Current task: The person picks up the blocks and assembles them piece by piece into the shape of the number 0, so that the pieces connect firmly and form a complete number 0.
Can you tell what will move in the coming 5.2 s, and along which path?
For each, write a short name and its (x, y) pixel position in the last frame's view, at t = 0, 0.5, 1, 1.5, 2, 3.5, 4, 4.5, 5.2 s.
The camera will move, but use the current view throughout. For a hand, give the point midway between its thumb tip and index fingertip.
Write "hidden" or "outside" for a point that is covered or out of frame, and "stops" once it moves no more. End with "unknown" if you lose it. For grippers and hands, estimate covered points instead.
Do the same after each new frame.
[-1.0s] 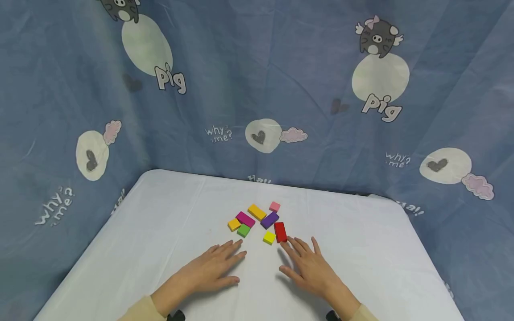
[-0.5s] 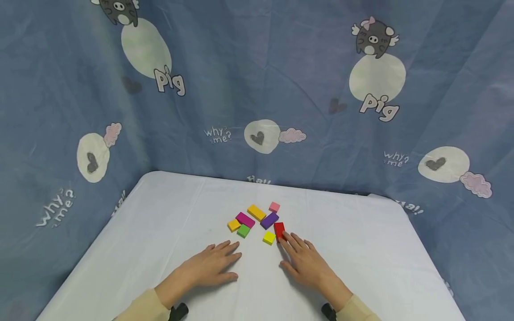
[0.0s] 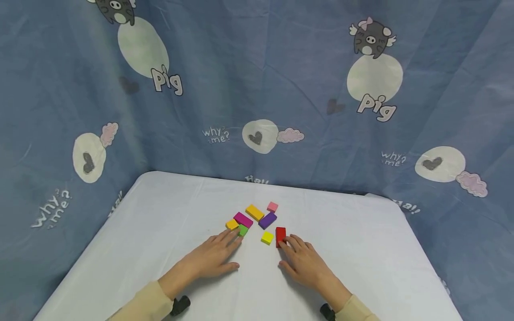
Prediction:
red rectangular block: (280, 236) (281, 238) (279, 243) (277, 251) (276, 254) (268, 267) (263, 275) stops
green square block: (242, 230) (241, 233) (240, 237) (241, 238) (241, 239) (242, 239) (242, 240) (242, 243) (244, 247)
right hand: (271, 251) (271, 256) (267, 258) (269, 262) (269, 269) (264, 270) (261, 275) stops

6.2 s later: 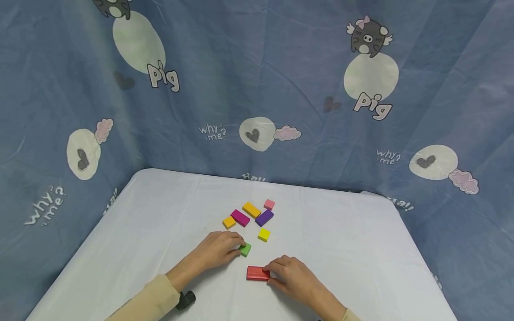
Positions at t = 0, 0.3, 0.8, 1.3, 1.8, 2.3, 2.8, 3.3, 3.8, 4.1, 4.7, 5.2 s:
green square block: (245, 250) (245, 251) (248, 254) (248, 256) stops
yellow square block: (264, 235) (264, 235) (264, 235) (264, 235) (264, 235) (264, 235) (264, 235) (264, 234) (263, 235) (264, 237) (266, 241) (267, 245)
left hand: (236, 249) (236, 251) (239, 253) (240, 256) (239, 256) (240, 257) (241, 268) (244, 279) stops

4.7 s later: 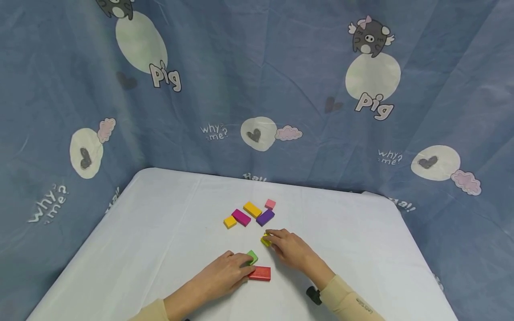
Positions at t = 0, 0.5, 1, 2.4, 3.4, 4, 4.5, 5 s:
yellow square block: (267, 241) (268, 244) (268, 248) hidden (270, 260) stops
left hand: (245, 274) (245, 275) (245, 274) (245, 274) (245, 273) (246, 273) (246, 273) (239, 248)

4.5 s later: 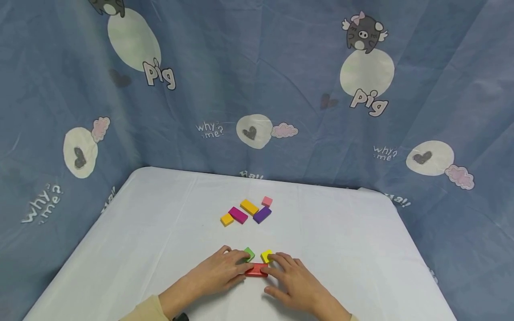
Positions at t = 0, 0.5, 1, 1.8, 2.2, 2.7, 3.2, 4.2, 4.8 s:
magenta rectangular block: (238, 215) (238, 215) (238, 216) (237, 219) (236, 224) (240, 229) (243, 234) stops
left hand: (243, 270) (235, 245) (231, 234) (235, 236) (233, 238) (234, 243) (236, 246) stops

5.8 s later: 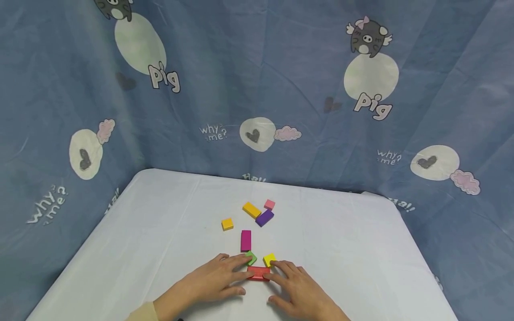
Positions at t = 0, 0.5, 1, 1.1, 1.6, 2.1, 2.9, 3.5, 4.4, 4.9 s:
purple rectangular block: (265, 218) (265, 218) (265, 218) (265, 218) (265, 218) (265, 218) (265, 217) (266, 220) (268, 226) (268, 228)
right hand: (257, 286) (257, 286) (257, 286) (257, 286) (259, 275) (265, 248) (256, 231) (259, 230) (262, 236) (263, 236)

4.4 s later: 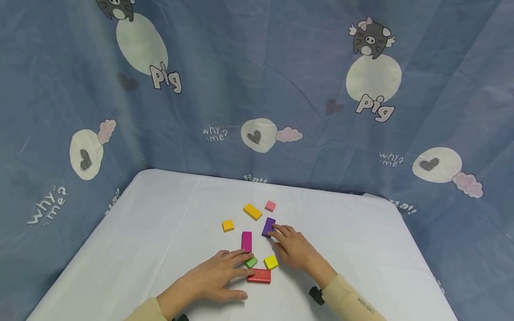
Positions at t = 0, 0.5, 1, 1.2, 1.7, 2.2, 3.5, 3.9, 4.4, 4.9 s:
purple rectangular block: (269, 227) (269, 230) (272, 236) (273, 237) (273, 240) (275, 242) stops
right hand: (263, 238) (264, 237) (264, 241) (264, 238) (265, 242) (267, 245) (269, 247) (268, 247) (261, 274) (256, 284)

